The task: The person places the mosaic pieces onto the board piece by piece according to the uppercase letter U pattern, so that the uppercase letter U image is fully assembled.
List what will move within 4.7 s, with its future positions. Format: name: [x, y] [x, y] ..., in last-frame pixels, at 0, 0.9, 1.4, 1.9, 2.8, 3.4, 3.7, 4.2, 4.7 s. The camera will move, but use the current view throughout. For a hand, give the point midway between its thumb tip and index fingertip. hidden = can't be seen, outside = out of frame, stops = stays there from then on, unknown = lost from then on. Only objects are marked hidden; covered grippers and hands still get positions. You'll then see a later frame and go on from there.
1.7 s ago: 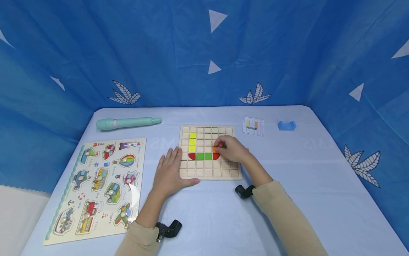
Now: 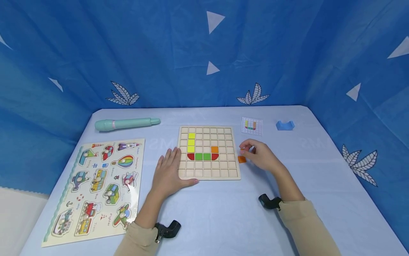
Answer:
orange square mosaic tile: [242, 159] [242, 159] [242, 159] [243, 159] [232, 142] [217, 143] stops
right hand: [240, 151] [241, 156] [241, 158] [242, 161] [230, 141] [215, 142] [213, 142] [212, 142] [219, 139]

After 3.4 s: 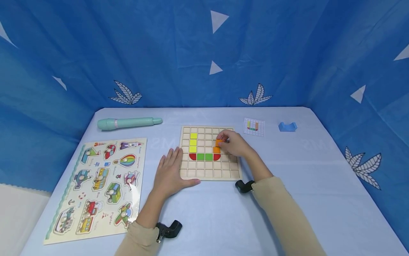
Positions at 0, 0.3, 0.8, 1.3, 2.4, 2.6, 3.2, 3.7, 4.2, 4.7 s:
right hand: [217, 142] [215, 142] [214, 143] [221, 139] [247, 145] [247, 146] [247, 149] [247, 152] stops

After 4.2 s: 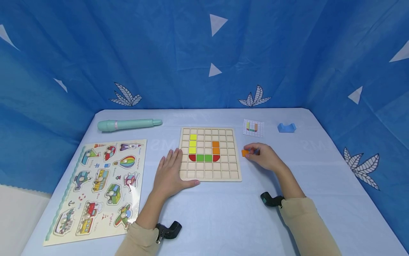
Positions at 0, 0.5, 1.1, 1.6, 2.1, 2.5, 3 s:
orange square mosaic tile: [245, 153] [247, 153] [242, 142] [231, 138] [218, 138] [216, 137] hidden
right hand: [245, 153] [247, 154] [242, 142] [230, 137] [218, 136] [215, 136] unknown

